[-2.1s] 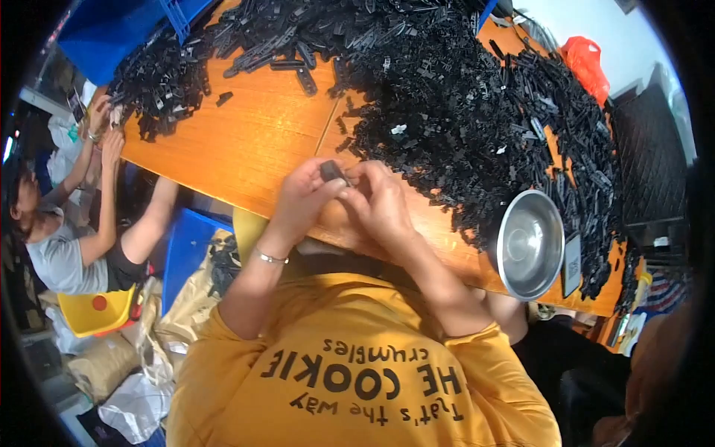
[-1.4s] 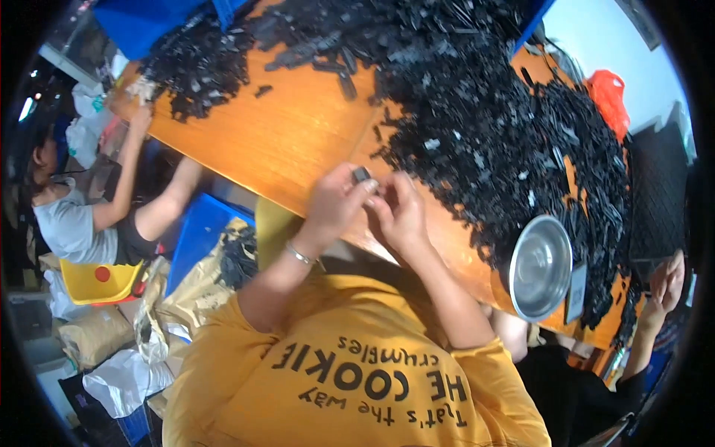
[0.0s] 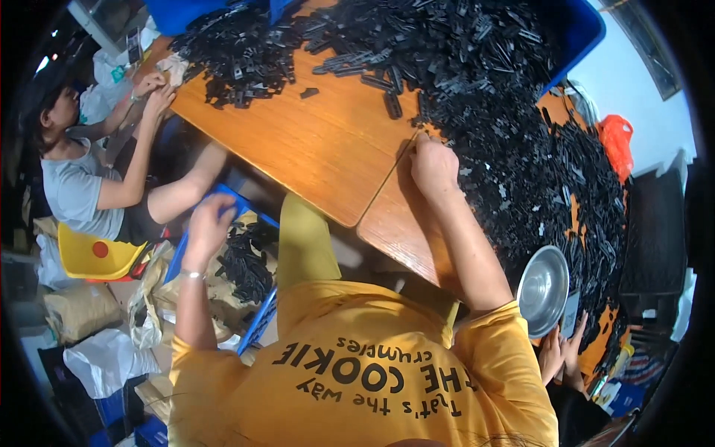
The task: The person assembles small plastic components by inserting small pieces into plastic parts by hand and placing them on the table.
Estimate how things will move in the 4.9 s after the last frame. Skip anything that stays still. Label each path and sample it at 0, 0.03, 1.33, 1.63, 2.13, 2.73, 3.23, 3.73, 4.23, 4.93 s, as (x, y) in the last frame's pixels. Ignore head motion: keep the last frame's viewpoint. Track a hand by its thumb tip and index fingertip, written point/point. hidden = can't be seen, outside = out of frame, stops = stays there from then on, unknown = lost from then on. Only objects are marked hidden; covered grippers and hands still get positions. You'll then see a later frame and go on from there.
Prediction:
black plastic part: hidden hidden (381, 119) (379, 116) (409, 167) (407, 170) (400, 172) (297, 223) hidden hidden
black plastic part: hidden hidden (393, 135) (394, 138) (394, 138) (394, 138) (394, 138) (394, 138) (381, 134) (427, 176)
left hand: (226, 219)/(228, 208) (236, 204)/(236, 194) (370, 143)/(376, 127) (382, 136)/(387, 127) (407, 180)/(416, 173) (401, 177)/(408, 158) (400, 185)/(405, 165) (299, 216)/(306, 211) (354, 133)/(356, 121) (383, 156)/(387, 146)
right hand: (420, 154)/(420, 149) (420, 153)/(419, 147) (410, 322)/(404, 299) (408, 191)/(419, 185) (415, 180)/(427, 182) (418, 183)/(426, 181) (403, 195)/(412, 191) (361, 216)/(369, 211) (407, 170)/(407, 165) (410, 167)/(416, 163)

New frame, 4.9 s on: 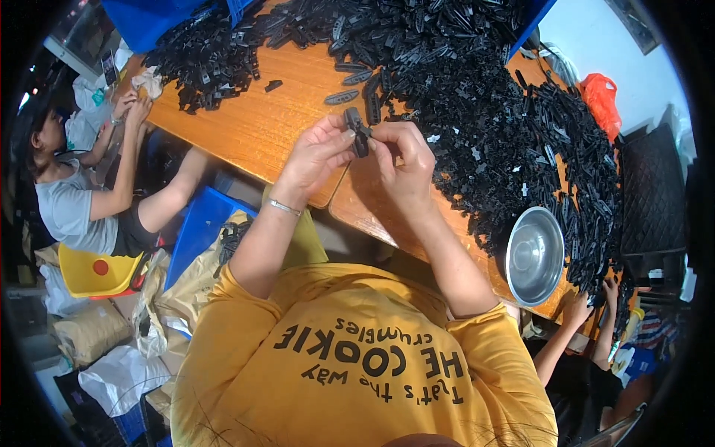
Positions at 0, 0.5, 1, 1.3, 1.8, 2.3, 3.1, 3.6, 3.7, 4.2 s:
black plastic part: (356, 131) (358, 133) (347, 155) (296, 206) hidden hidden hidden hidden hidden hidden
black plastic part: (341, 97) (341, 97) (341, 97) (341, 97) (343, 97) (344, 107) (359, 126) (308, 176) (264, 198) hidden
left hand: (348, 133)/(351, 123) (354, 140)/(357, 120) (352, 164)/(353, 138) (288, 210)/(297, 194) (334, 108)/(332, 97) (340, 111)/(337, 105) (357, 132)/(360, 109) (302, 181)/(305, 159) (265, 201)/(270, 186) (376, 115)/(358, 101)
right hand: (374, 139)/(379, 134) (372, 144)/(378, 140) (345, 174)/(363, 163) (329, 198)/(340, 192) (384, 145)/(390, 145) (373, 144)/(378, 140) (369, 139)/(374, 134) (312, 195)/(331, 191) (327, 197)/(339, 193) (380, 167)/(383, 166)

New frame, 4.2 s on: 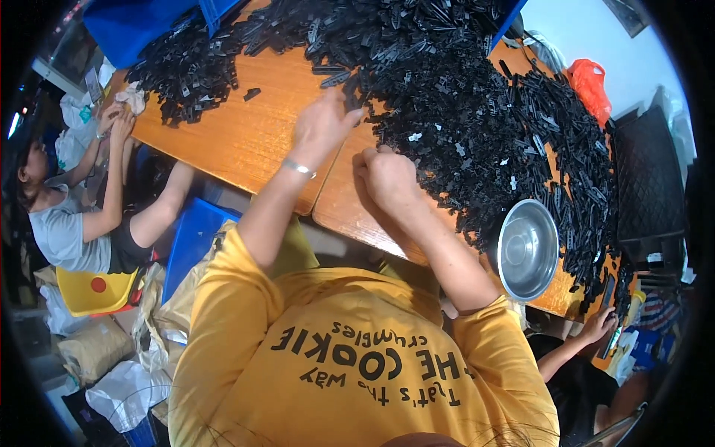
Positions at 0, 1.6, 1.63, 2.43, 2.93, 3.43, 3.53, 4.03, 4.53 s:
black plastic part: (352, 98) (350, 131) (348, 130) hidden hidden hidden hidden hidden hidden
black plastic part: hidden (349, 88) (349, 88) (349, 88) (339, 102) (330, 114) (328, 114) (332, 117) (335, 121)
left hand: (356, 116)/(337, 104) (348, 142)/(348, 117) (348, 142)/(347, 117) (242, 225)/(245, 216) (358, 88)/(349, 82) (319, 115)/(318, 109) (319, 115)/(318, 106) (326, 113)/(333, 100) (332, 125)/(339, 102)
right hand: (362, 169)/(366, 168) (362, 141)/(369, 137) (361, 141)/(368, 137) (323, 194)/(335, 187) (378, 108)/(378, 108) (359, 136)/(363, 128) (358, 138)/(366, 131) (354, 128)/(364, 127) (350, 132)/(356, 129)

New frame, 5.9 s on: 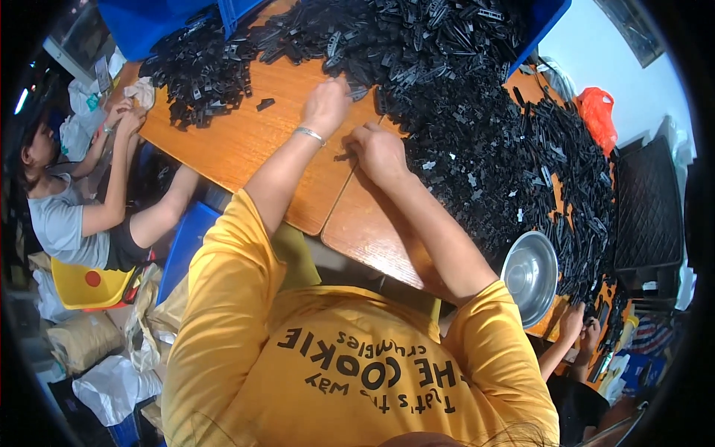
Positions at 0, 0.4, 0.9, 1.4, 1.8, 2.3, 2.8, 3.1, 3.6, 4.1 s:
black plastic part: (356, 93) (360, 118) (363, 129) (360, 133) (341, 155) hidden hidden hidden hidden hidden
black plastic part: (345, 86) (345, 86) (345, 86) (345, 86) (345, 86) (345, 86) (348, 90) (347, 109) (361, 126) (352, 138)
small metal insert: hidden hidden hidden hidden hidden hidden hidden (355, 163) (372, 133) (362, 139)
left hand: (348, 99)/(344, 94) (356, 122)/(357, 111) (362, 141)/(367, 115) (362, 146)/(361, 115) (349, 169)/(351, 144) (250, 212)/(253, 197) (344, 92)/(342, 87) (339, 119)/(338, 112) (352, 133)/(352, 120) (362, 145)/(362, 128)
right hand: (355, 149)/(353, 143) (381, 134)/(387, 130) (376, 144)/(384, 141) (372, 143)/(377, 140) (340, 177)/(359, 170) (341, 165)/(346, 163) (349, 167)/(354, 161) (355, 174)/(359, 163) (377, 142)/(382, 140) (375, 147)/(376, 143)

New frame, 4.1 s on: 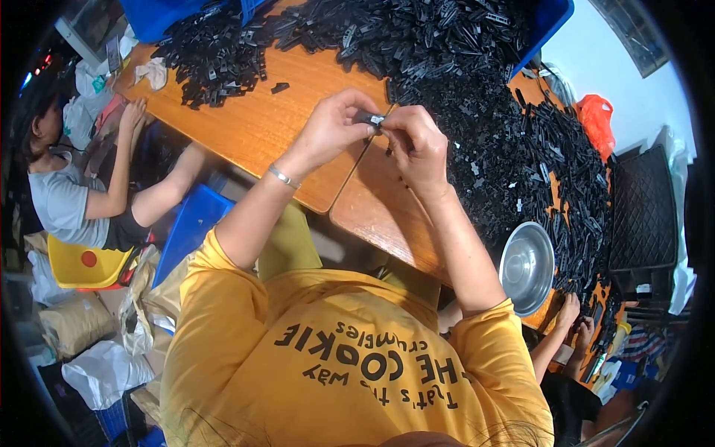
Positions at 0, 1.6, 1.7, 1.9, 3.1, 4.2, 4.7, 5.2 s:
black plastic part: (368, 118) (341, 153) (336, 156) hidden hidden hidden hidden hidden
black plastic part: hidden hidden hidden hidden hidden hidden (295, 126) (328, 125)
left hand: (374, 128)/(375, 112) (349, 163)/(350, 152) (342, 166)/(344, 157) (261, 223)/(257, 221) (387, 109)/(395, 102) (370, 105)/(384, 101) (279, 120)/(283, 103) (312, 139)/(318, 121)
right hand: (387, 129)/(390, 125) (342, 174)/(360, 168) (335, 177)/(353, 173) (322, 191)/(337, 187) (361, 146)/(363, 143) stops

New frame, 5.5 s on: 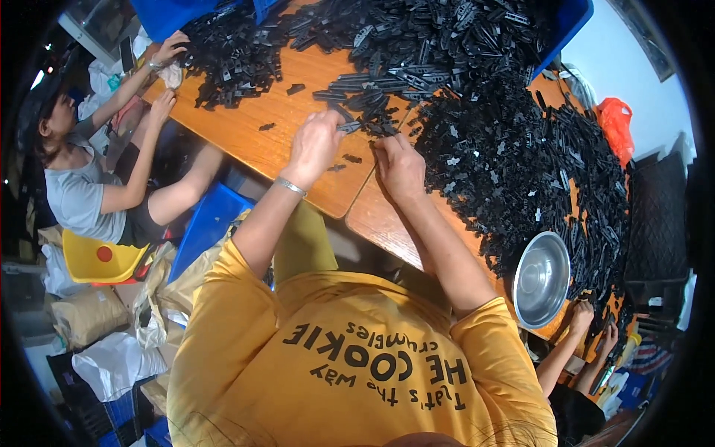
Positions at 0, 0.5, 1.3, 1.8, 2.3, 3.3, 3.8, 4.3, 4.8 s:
black plastic part: (347, 127) (363, 125) (363, 141) (356, 149) hidden hidden hidden hidden hidden
black plastic part: (340, 111) (340, 111) (340, 111) (340, 111) (340, 111) (350, 119) (361, 131) (353, 132) hidden
small metal insert: hidden (375, 132) (370, 149) hidden hidden hidden hidden hidden hidden
left hand: (339, 134)/(339, 124) (353, 129)/(359, 120) (365, 153)/(367, 123) (363, 160)/(368, 138) (249, 234)/(249, 227) (343, 117)/(351, 113) (357, 133)/(362, 114) (356, 146)/(357, 125) (266, 210)/(269, 218)
right hand: (380, 150)/(383, 146) (382, 144)/(387, 139) (376, 155)/(381, 147) (366, 170)/(376, 160) (329, 193)/(333, 185) (374, 141)/(375, 134) (373, 137)/(377, 133) (361, 153)/(370, 148) (326, 200)/(333, 194)

